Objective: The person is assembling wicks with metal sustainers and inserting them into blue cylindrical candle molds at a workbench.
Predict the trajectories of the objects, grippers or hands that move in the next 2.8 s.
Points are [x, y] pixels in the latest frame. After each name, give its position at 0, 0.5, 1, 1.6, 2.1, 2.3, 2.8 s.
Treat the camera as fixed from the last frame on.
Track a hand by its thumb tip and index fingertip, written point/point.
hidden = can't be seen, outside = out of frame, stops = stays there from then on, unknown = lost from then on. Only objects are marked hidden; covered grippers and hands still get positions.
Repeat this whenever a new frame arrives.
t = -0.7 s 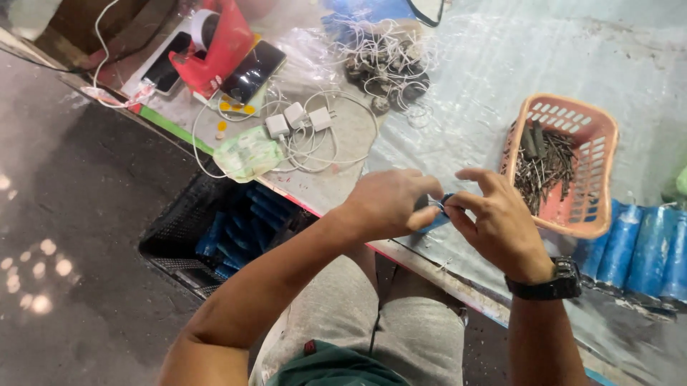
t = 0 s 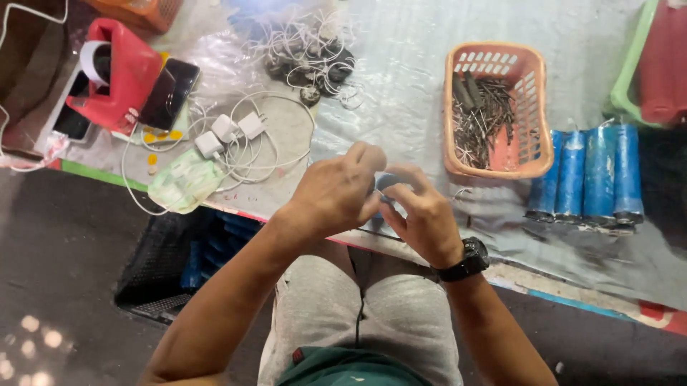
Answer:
left hand: [374, 196]/[375, 170] [383, 210]/[396, 171] [376, 201]/[384, 164] [391, 205]/[387, 165] [397, 203]/[388, 166] [398, 207]/[389, 168] [399, 208]/[392, 170]
right hand: [378, 201]/[382, 194] [384, 203]/[391, 196] [382, 204]/[386, 191] [373, 207]/[404, 165] [373, 200]/[385, 170] [375, 202]/[384, 178] [376, 206]/[399, 173]

